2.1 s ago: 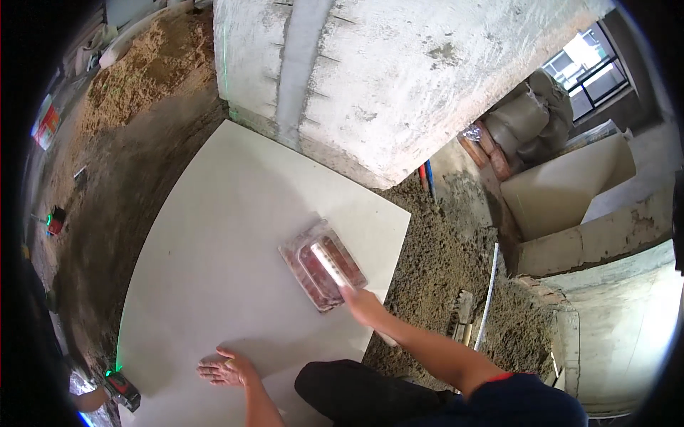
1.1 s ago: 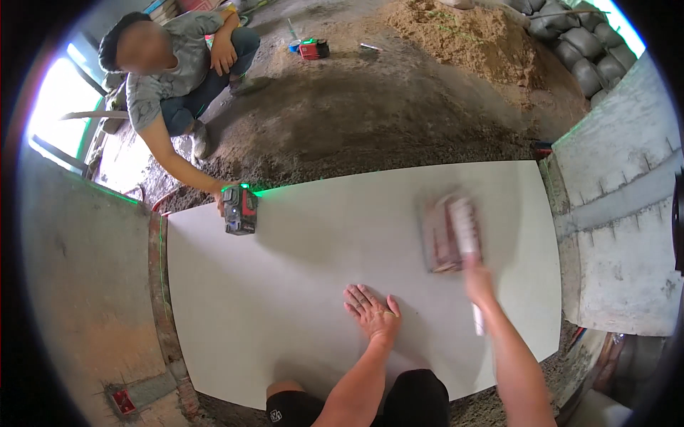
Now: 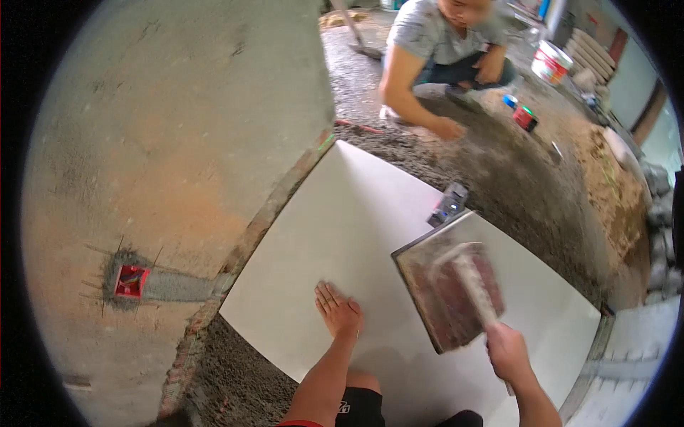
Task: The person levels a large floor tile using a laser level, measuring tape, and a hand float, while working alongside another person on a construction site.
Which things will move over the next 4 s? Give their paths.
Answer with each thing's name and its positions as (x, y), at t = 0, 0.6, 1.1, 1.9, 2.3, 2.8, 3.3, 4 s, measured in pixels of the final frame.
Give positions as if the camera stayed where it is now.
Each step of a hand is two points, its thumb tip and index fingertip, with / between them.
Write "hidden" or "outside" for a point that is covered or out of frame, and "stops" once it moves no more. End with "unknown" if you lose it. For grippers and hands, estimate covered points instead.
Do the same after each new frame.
red rubber tile float with white handle: (454, 283) (418, 165) (405, 153) (368, 221) (500, 277) (548, 272) (602, 298) (570, 347)
left hand: (351, 299)/(329, 285) (344, 294)/(324, 278) (354, 287)/(334, 270) (344, 287)/(326, 270) (345, 282)/(329, 265) (404, 286)/(387, 266) (395, 272)/(384, 254) (403, 279)/(394, 262)
right hand: (489, 328)/(488, 343) (435, 242)/(434, 261) (417, 209)/(424, 224) (400, 259)/(415, 264) (518, 305)/(512, 329) (561, 301)/(548, 326) (605, 332)/(586, 349) (580, 358)/(565, 371)

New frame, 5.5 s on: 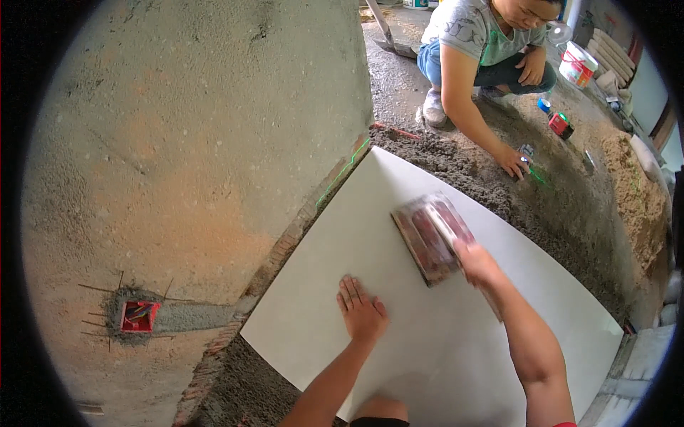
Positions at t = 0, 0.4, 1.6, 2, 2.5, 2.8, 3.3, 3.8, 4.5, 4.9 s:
red rubber tile float with white handle: (434, 238) (419, 221) (601, 415) outside outside stops
left hand: (376, 300)/(353, 281) (378, 302)/(355, 282) (312, 272)/(320, 261) (386, 298)/(385, 282) (401, 371)/(396, 349) (429, 387)/(422, 374) (409, 397)/(404, 376) (425, 413)/(414, 390) (439, 359)/(426, 344) (435, 347)/(427, 327)
right hand: (456, 246)/(464, 263) (440, 237)/(452, 246) outside outside outside outside unknown

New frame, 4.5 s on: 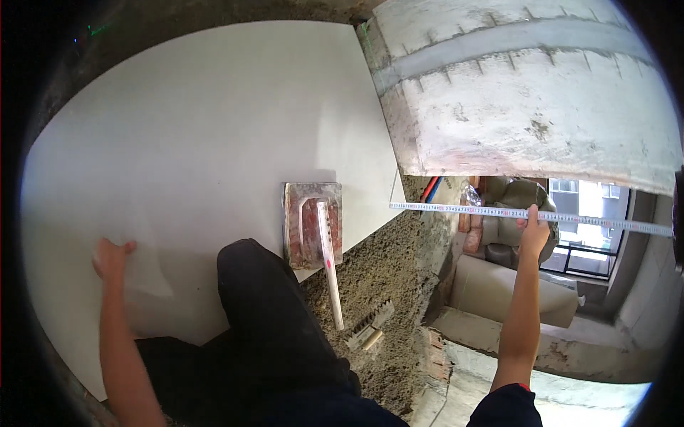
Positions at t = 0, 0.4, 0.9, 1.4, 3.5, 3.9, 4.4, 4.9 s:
left hand: (130, 247)/(109, 252) (121, 241)/(101, 239) (120, 242)/(99, 236) (126, 242)/(94, 230) (128, 114)/(99, 113) (46, 261)/(49, 249) unknown

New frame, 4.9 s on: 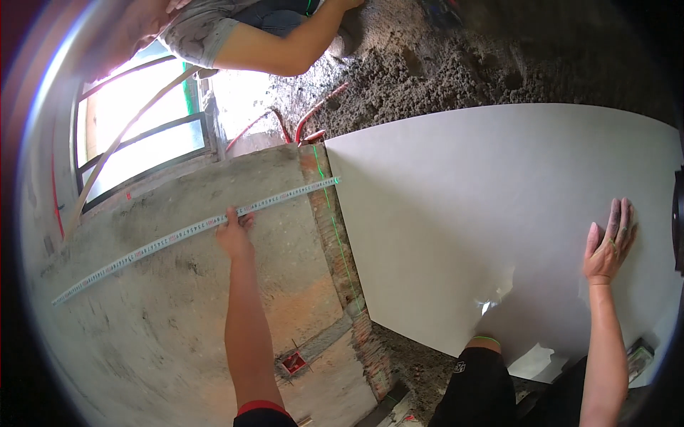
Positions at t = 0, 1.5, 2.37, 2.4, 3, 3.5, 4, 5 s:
strip of metal measuring tape: (212, 222) (272, 372) (286, 365) (287, 365) (288, 363) (285, 354) (280, 348) (273, 366)
left hand: (229, 208)/(238, 211) (277, 356)/(287, 356) (301, 350)/(309, 349) (301, 350)/(310, 350) (300, 349)/(311, 350) (294, 341)/(303, 343) (290, 335)/(302, 339) (299, 352)/(303, 350)

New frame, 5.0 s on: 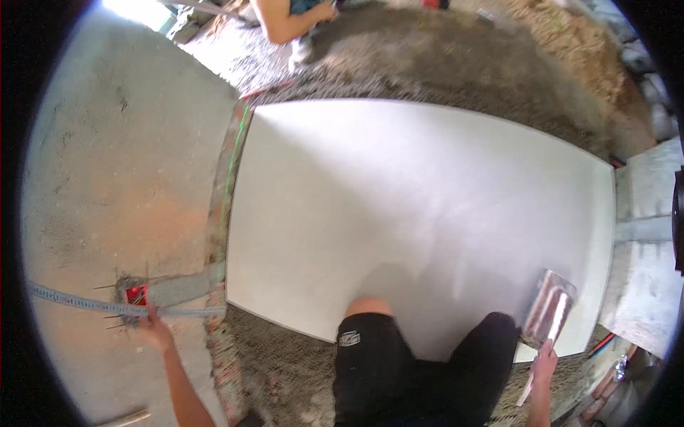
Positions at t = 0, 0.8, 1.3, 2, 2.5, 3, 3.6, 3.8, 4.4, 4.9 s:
red rubber tile float with white handle: (549, 310) (434, 127) (275, 164) (303, 247) (334, 237) (331, 250) stops
strip of metal measuring tape: (120, 309) (143, 346) (149, 374) (140, 353) (123, 284) (126, 278) (199, 408) (182, 417) (221, 405) (222, 398)
left hand: (153, 299)/(157, 304) (194, 338)/(199, 342) (175, 344)/(183, 344) (153, 330)/(158, 327) (139, 275)/(144, 273) (124, 285)/(123, 273) (272, 297)/(264, 273) (289, 346)/(293, 334) (219, 240)/(208, 230) (216, 228)/(207, 219)
right hand: (554, 342)/(544, 353) (486, 192)/(490, 207) (319, 198)/(339, 199) (322, 255)/(347, 253) (335, 261)/(358, 272) (153, 300)/(158, 276) (202, 392)/(206, 391) (184, 399)/(190, 399) (225, 390)/(233, 392) (229, 382)/(235, 387)

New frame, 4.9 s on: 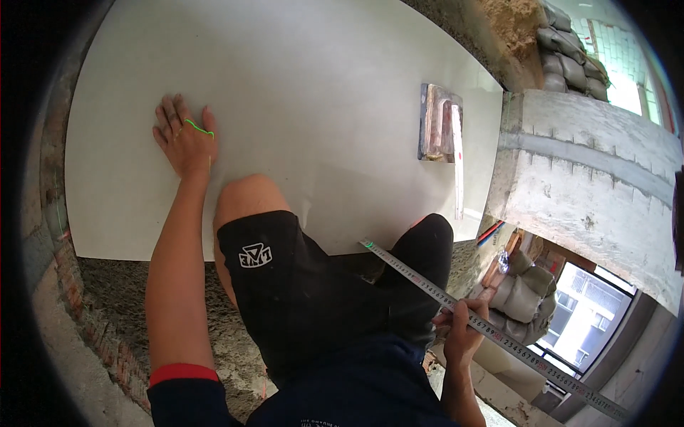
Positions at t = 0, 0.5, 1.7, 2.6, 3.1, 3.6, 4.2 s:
red rubber tile float with white handle: (441, 125) (441, 125) (441, 125) (441, 125) (441, 125) (441, 125) (396, 149)
strip of metal measuring tape: (477, 322) (465, 322) (530, 4) outside (573, 52) outside (118, 145)
left hand: (204, 108)/(176, 95) (205, 106)/(177, 92) (204, 0)/outside outside outside (158, 255)/(138, 272) (152, 173)/(118, 176)
right hand: (463, 302)/(461, 304) (457, 306)/(455, 310) (526, 10)/(527, 16) (524, 8)/(526, 16) (520, 84)/(515, 97) (402, 163)/(409, 150) (389, 199)/(385, 206)

